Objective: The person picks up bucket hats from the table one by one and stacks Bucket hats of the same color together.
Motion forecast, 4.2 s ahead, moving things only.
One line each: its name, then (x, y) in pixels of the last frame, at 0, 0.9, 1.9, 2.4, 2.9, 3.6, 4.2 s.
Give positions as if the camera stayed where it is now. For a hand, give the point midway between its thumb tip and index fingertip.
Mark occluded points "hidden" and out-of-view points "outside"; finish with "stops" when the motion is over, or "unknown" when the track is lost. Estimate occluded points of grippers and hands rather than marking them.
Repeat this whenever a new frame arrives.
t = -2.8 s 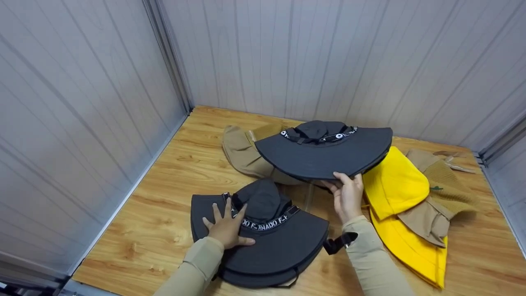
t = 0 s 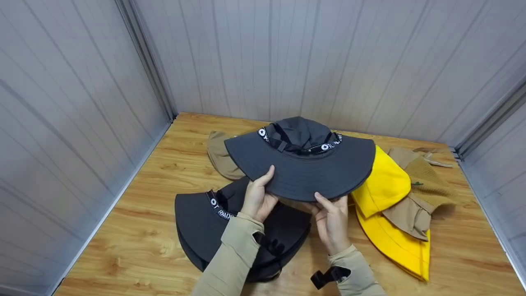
dark gray bucket hat with lettered band: (301, 159) (294, 170) (300, 176) (307, 179) (306, 183) (300, 189) (292, 195)
left hand: (270, 159) (269, 169) (268, 176) (263, 173) (247, 165) (240, 170) (227, 174)
right hand: (323, 182) (342, 174) (357, 179) (364, 179) (363, 181) (368, 177) (360, 179)

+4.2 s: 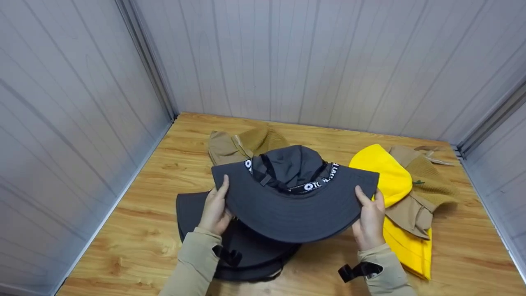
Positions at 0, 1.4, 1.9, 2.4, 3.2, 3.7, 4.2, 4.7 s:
dark gray bucket hat with lettered band: (293, 194) (262, 205) (250, 210) (242, 216) (244, 219) stops
left hand: (228, 174) (197, 183) (182, 187) (173, 194) (178, 201) (184, 199) (247, 200) (251, 212)
right hand: (360, 178) (332, 186) (316, 194) (304, 200) (300, 211) (300, 208) (273, 216) (271, 224)

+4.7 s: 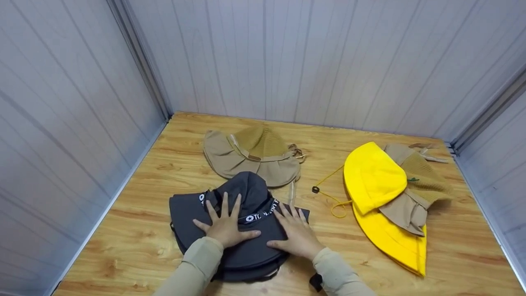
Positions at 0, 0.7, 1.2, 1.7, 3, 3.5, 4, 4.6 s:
yellow bucket hat with green sprout: (373, 176) (373, 176) (373, 176) (373, 176) (373, 175) (376, 172) (376, 176) (363, 172)

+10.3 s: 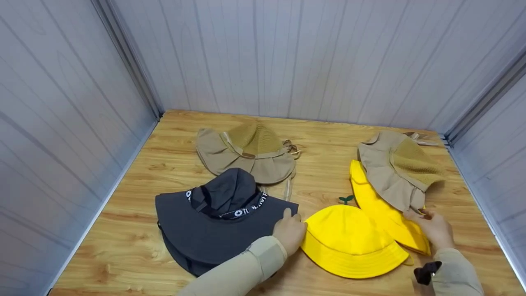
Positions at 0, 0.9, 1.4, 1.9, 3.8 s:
yellow bucket hat: (386, 212) (385, 207) hidden hidden (348, 192)
left hand: (297, 228) (298, 227) (298, 227) (320, 214) (303, 177)

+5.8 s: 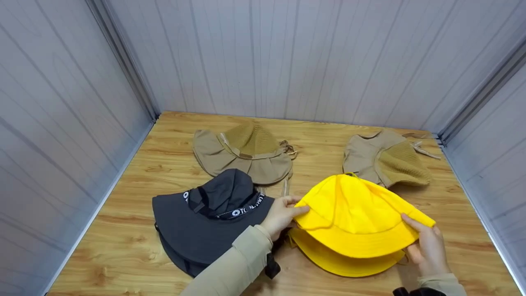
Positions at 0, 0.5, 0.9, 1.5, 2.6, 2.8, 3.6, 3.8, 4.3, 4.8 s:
yellow bucket hat: (360, 215) (356, 229) (355, 232) (352, 233) (350, 239) stops
left hand: (307, 203) (306, 216) (306, 217) (309, 222) (333, 240) stops

